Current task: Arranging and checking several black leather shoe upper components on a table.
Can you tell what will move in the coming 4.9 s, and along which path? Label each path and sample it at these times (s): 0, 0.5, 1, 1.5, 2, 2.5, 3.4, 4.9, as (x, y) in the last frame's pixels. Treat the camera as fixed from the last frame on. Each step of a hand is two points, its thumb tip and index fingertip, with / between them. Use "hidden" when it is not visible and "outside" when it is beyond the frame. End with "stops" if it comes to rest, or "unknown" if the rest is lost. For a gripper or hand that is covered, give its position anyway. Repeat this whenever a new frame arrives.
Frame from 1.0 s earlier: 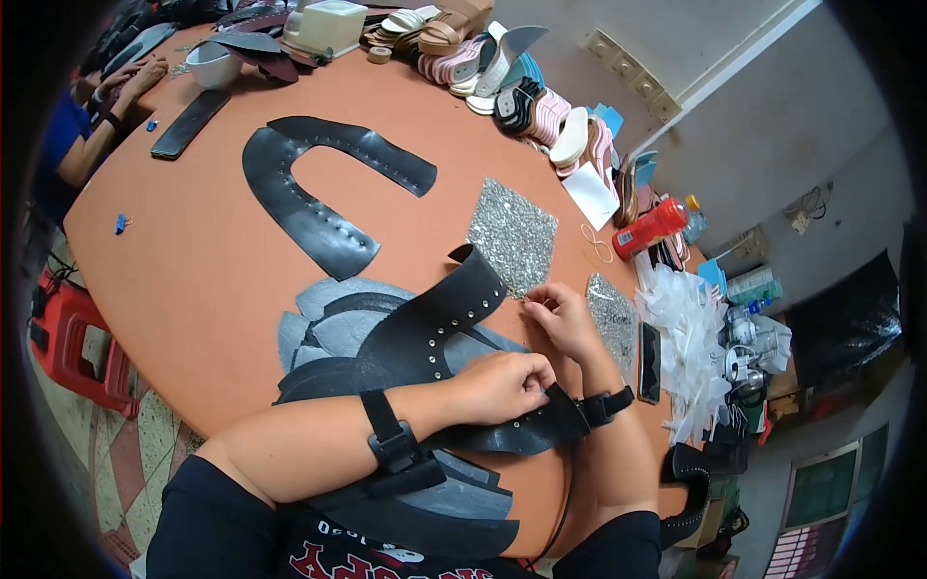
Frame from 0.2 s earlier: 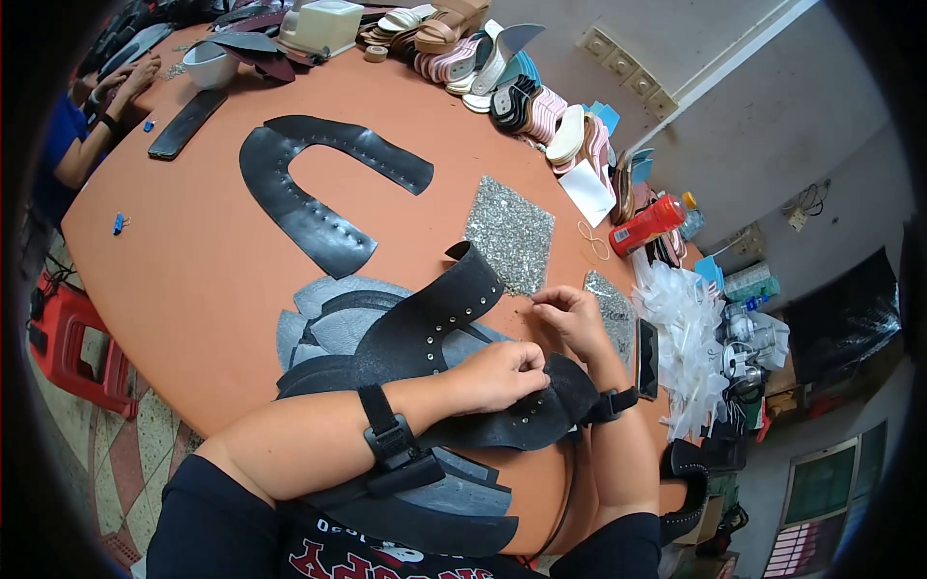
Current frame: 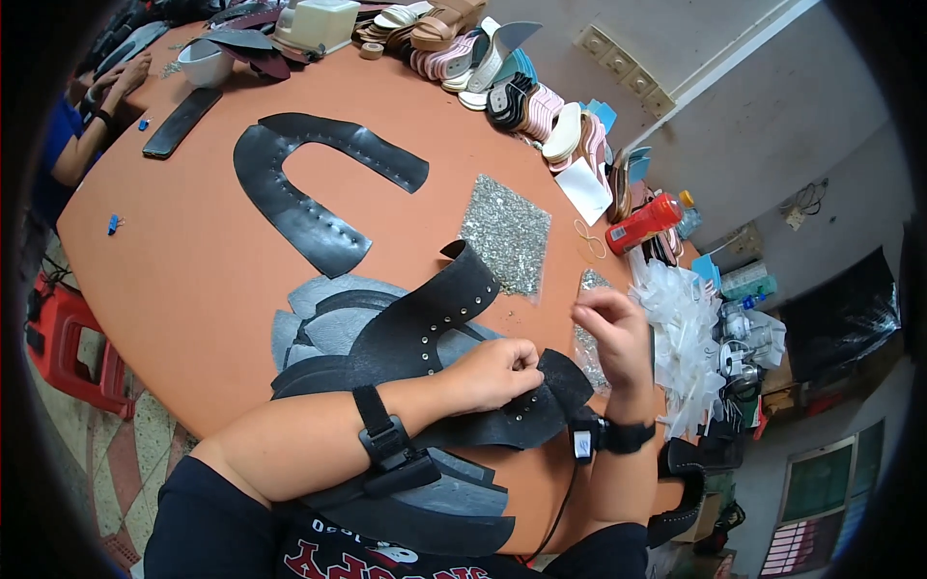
right hand: (573, 314)/(575, 307) (557, 395)/(562, 385) (543, 395)/(560, 383) (545, 391)/(553, 387) (544, 385)/(563, 379) (526, 315)/(528, 310) (592, 385)/(600, 381) (546, 393)/(557, 387)

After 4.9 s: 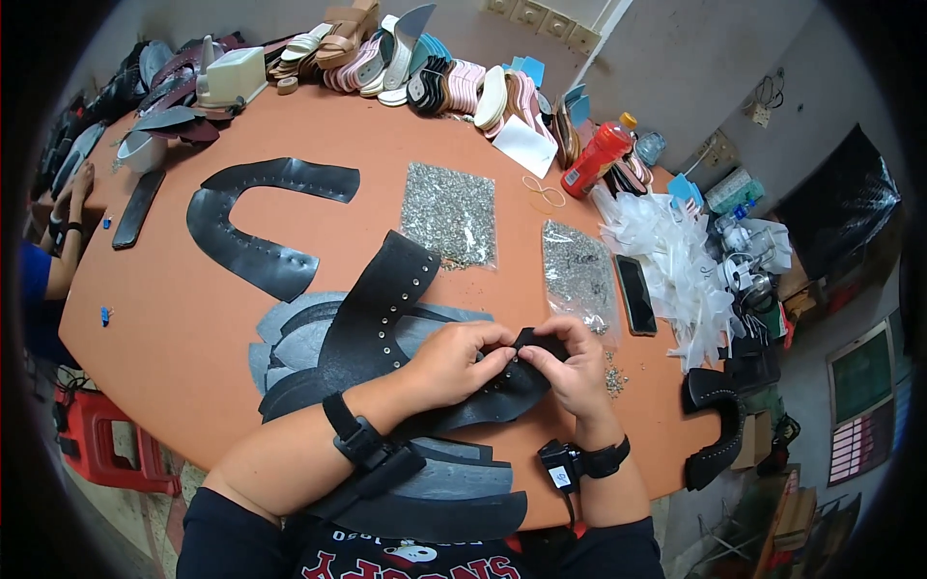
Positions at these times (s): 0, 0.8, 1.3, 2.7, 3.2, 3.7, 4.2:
black leather shoe upper with eyelets: (362, 347) (364, 346) (369, 337) (225, 219) (217, 217) (200, 210) (215, 213)
left hand: (509, 356)/(514, 347) (414, 447)/(421, 402) (398, 420)/(415, 392) (214, 189)/(192, 158) (319, 259)/(319, 220) (283, 234)/(286, 230) (340, 199)/(337, 179)
right hand: (520, 356)/(529, 347) (559, 316)/(577, 306) (559, 303)/(575, 297) (547, 325)/(533, 329) (546, 329)/(533, 334) (543, 333)/(532, 336) (538, 334)/(527, 337)

